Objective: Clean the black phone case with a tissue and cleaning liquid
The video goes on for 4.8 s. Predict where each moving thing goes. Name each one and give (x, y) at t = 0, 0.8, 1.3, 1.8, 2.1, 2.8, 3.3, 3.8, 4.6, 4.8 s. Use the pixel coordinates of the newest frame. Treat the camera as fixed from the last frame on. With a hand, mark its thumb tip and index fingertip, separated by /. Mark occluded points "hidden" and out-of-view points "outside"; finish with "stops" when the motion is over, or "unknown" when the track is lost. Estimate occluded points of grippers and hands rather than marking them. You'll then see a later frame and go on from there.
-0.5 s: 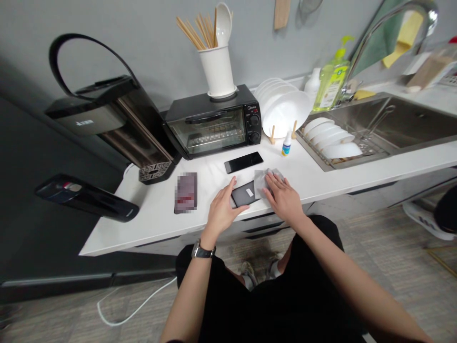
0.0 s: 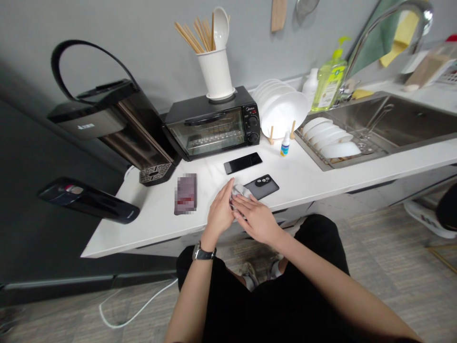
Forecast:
crumpled white tissue: (241, 193) (241, 187) (264, 188) (242, 186) (247, 196) (242, 189) (264, 191) (244, 187) (255, 189) (264, 184)
left hand: (235, 205)/(234, 179) (234, 202)/(235, 179) (246, 207)/(237, 179) (233, 202)/(234, 179) (239, 206)/(235, 179) (235, 203)/(235, 178) (246, 208)/(237, 179) (233, 205)/(236, 180) (243, 206)/(237, 179) (246, 206)/(237, 178)
right hand: (235, 214)/(229, 201) (231, 204)/(230, 192) (265, 198)/(261, 185) (231, 203)/(230, 190) (248, 212)/(240, 199) (228, 208)/(228, 195) (266, 201)/(261, 187) (233, 206)/(232, 190) (252, 201)/(250, 185) (253, 199)/(257, 180)

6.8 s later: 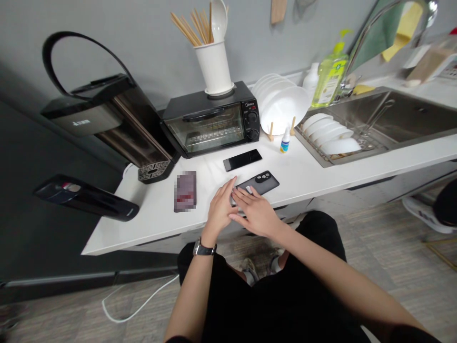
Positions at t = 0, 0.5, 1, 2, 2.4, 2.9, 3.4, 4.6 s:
black phone case: (257, 186) (257, 187) (252, 188) (252, 189) (254, 182) (252, 178) (252, 178) hidden
crumpled white tissue: (240, 198) (244, 188) (261, 182) (263, 181) (280, 169) (279, 170) (287, 167) (274, 183)
black smartphone: (243, 159) (243, 159) (243, 159) (243, 159) (243, 159) (245, 158) (240, 155) (254, 180)
left hand: (240, 202)/(237, 177) (244, 202)/(238, 177) (247, 203)/(237, 176) (243, 203)/(236, 177) (235, 190)/(238, 186) (238, 168)/(235, 159) (238, 165)/(234, 151) (251, 193)/(249, 170)
right hand: (233, 213)/(234, 192) (240, 201)/(243, 178) (254, 197)/(256, 176) (265, 195)/(260, 179) (288, 172)/(280, 167) (287, 167)/(276, 164) (296, 162)/(284, 160) (271, 176)/(269, 172)

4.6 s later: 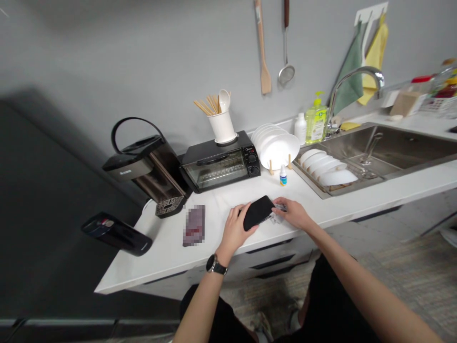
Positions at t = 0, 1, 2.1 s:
crumpled white tissue: (277, 215) hidden (267, 205)
left hand: (256, 226)/(252, 203) (241, 212)/(243, 211) (248, 225)/(245, 213)
right hand: (274, 208)/(272, 204) (270, 196)/(271, 203) (272, 206)/(264, 199)

